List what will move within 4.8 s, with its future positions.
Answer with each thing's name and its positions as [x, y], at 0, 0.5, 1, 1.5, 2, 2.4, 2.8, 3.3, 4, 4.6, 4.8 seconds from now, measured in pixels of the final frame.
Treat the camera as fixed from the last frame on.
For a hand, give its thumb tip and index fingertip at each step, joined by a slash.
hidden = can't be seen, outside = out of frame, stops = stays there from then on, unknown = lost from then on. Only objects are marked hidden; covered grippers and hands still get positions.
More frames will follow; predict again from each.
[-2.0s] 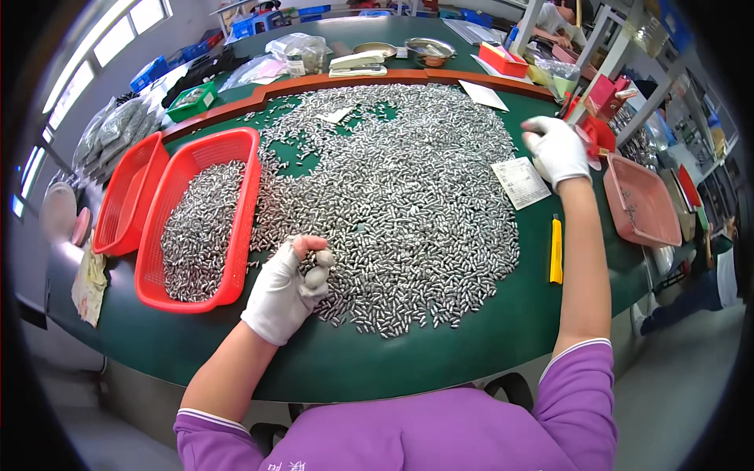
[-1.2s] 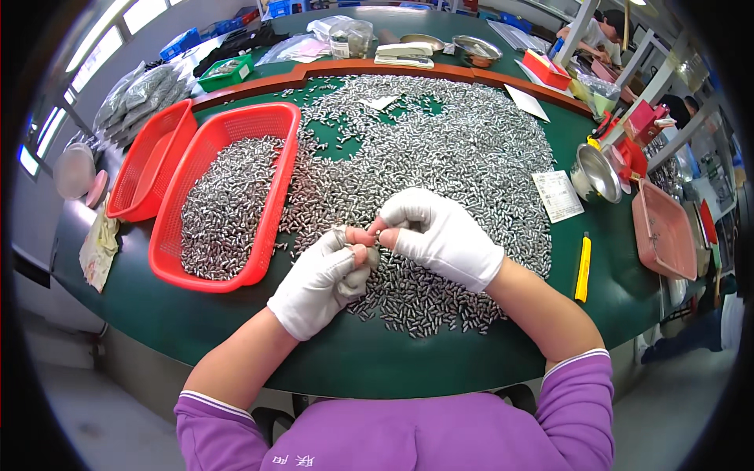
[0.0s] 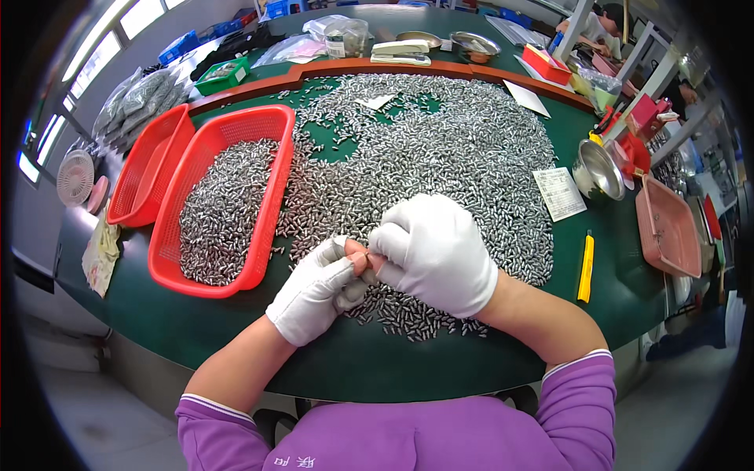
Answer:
yellow utility knife: [586, 267] [586, 267] [586, 267] [595, 263] [492, 323] [376, 350] [364, 347] [358, 351] [358, 351] [355, 351] [439, 294]
small silver metal piece: hidden [360, 248] [356, 240] [345, 285] [335, 325] [330, 349] [337, 338] [338, 338] [342, 339] hidden hidden
left hand: [358, 255]/[361, 257] [355, 249]/[359, 254] [351, 242]/[358, 250] [236, 181]/[238, 175] [272, 319]/[262, 328] [321, 357]/[318, 352] [326, 347]/[327, 339] [328, 339]/[327, 334] [333, 341]/[325, 343] [331, 341]/[324, 342] [328, 330]/[323, 327]
right hand: [381, 257]/[385, 247] [416, 220]/[414, 191] [448, 202]/[449, 180] [584, 277]/[600, 251] [505, 342]/[501, 314] [418, 372]/[389, 348] [399, 373]/[371, 344] [395, 376]/[366, 347] [392, 375]/[365, 346] [392, 370]/[361, 340] [467, 322]/[446, 284]

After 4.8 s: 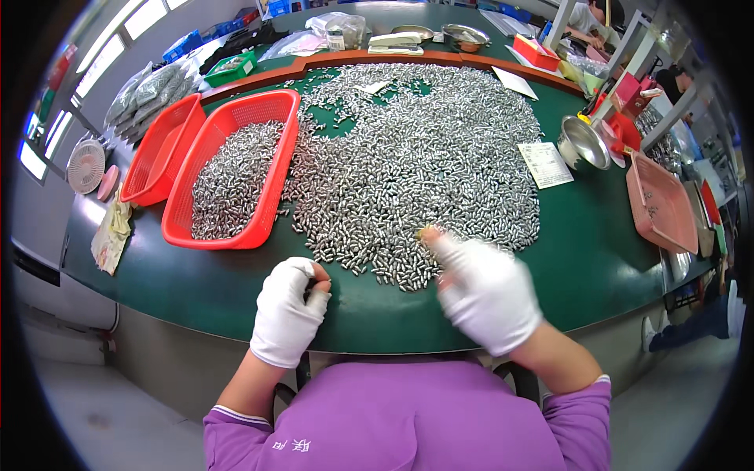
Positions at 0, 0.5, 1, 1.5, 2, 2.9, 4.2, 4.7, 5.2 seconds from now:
yellow utility knife: [425, 235] [496, 227] [552, 220] stops
left hand: [327, 285]/[323, 281] [362, 195]/[369, 192] [367, 224]/[378, 224] [381, 233]/[387, 234] [377, 229]/[384, 236] [372, 229]/[384, 231] [374, 231]/[383, 229] [374, 226]/[379, 228] [369, 224]/[378, 229]
right hand: [457, 274]/[434, 233] [495, 216]/[494, 188] [395, 216]/[393, 208] [385, 238]/[374, 227] [413, 217]/[419, 211] [390, 235]/[373, 221] [397, 218]/[398, 207] [414, 221]/[413, 208] [418, 228]/[423, 220]

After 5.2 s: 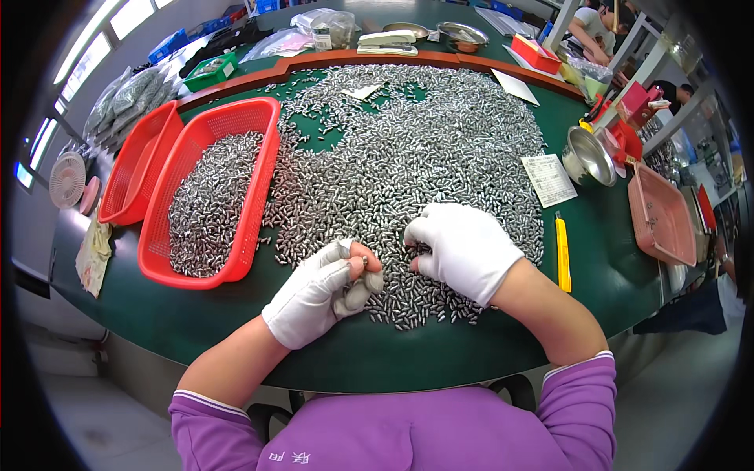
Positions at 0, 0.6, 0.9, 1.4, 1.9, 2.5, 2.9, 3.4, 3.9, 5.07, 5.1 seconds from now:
right hand: [412, 256]/[419, 246] [418, 249]/[421, 243] [396, 245]/[395, 236] [397, 253]/[394, 239] [395, 250]/[394, 243] [403, 250]/[400, 236] [401, 258]/[404, 248] [395, 248]/[399, 240] [381, 268]/[361, 248] [392, 254]/[392, 241] [391, 256]/[392, 243]

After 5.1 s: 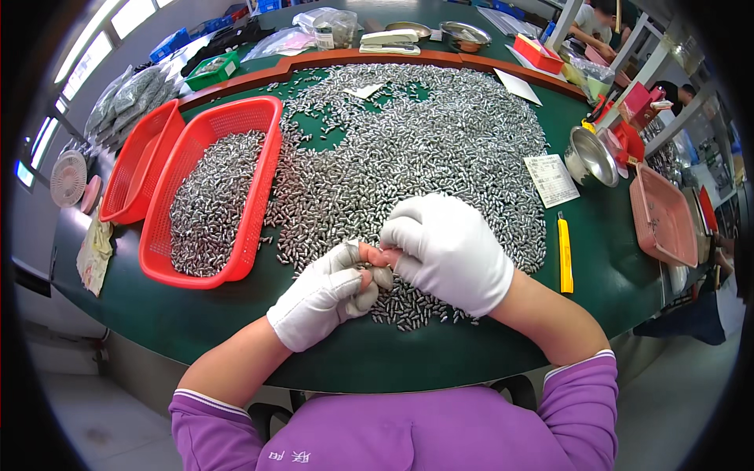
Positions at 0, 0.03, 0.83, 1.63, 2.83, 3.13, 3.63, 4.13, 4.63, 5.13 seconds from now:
right hand: [394, 254]/[395, 241] [393, 256]/[395, 243] [410, 243]/[413, 238] [414, 259]/[417, 250] [390, 257]/[387, 246] [381, 270]/[367, 250] [402, 246]/[407, 236] [382, 268]/[382, 255] [402, 244]/[401, 232] [389, 250]/[393, 240]

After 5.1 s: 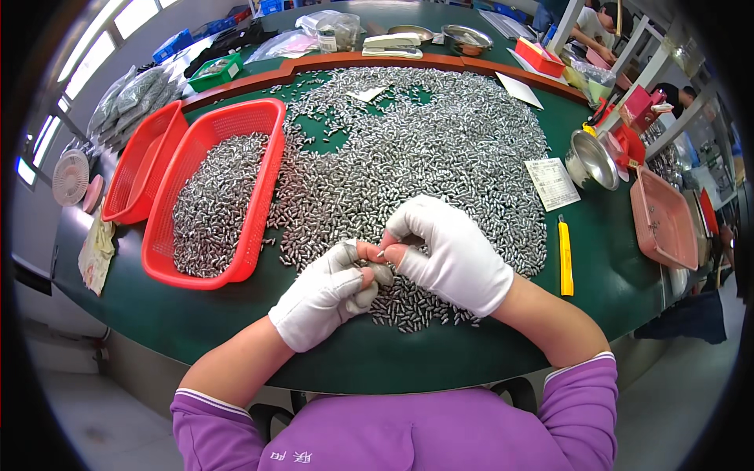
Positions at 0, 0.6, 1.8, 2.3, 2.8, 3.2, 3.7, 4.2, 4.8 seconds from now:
left hand: [368, 266]/[378, 257] [365, 261]/[371, 259] [367, 262]/[373, 263] [366, 262]/[376, 264] [372, 271]/[374, 259] [360, 258]/[375, 261] [357, 252]/[377, 264] [372, 266]/[377, 265] [373, 270]/[371, 266]
right hand: [391, 252]/[396, 242] [404, 247]/[397, 224] [401, 248]/[398, 236] [401, 253]/[403, 245] [381, 272]/[384, 257] [399, 250]/[394, 229] [394, 253]/[394, 240] [388, 270]/[402, 262] [387, 271]/[390, 258]

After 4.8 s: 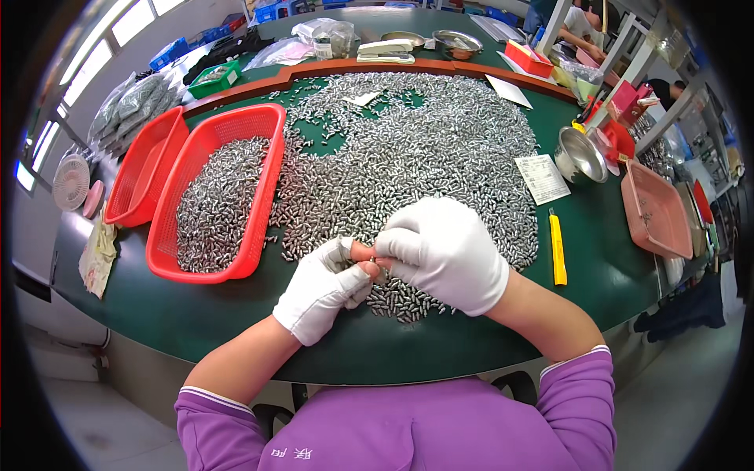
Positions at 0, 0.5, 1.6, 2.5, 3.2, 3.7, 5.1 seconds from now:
left hand: [371, 262]/[369, 259] [375, 265]/[375, 259] [368, 265]/[374, 258] [362, 255]/[374, 253] [361, 251]/[372, 255] [365, 262]/[373, 252] [358, 253]/[372, 255]
right hand: [384, 262]/[387, 250] [428, 190]/[442, 176] [373, 262]/[358, 234] [386, 250]/[387, 237] [396, 250]/[395, 238] [381, 261]/[379, 247] [410, 247]/[413, 240]

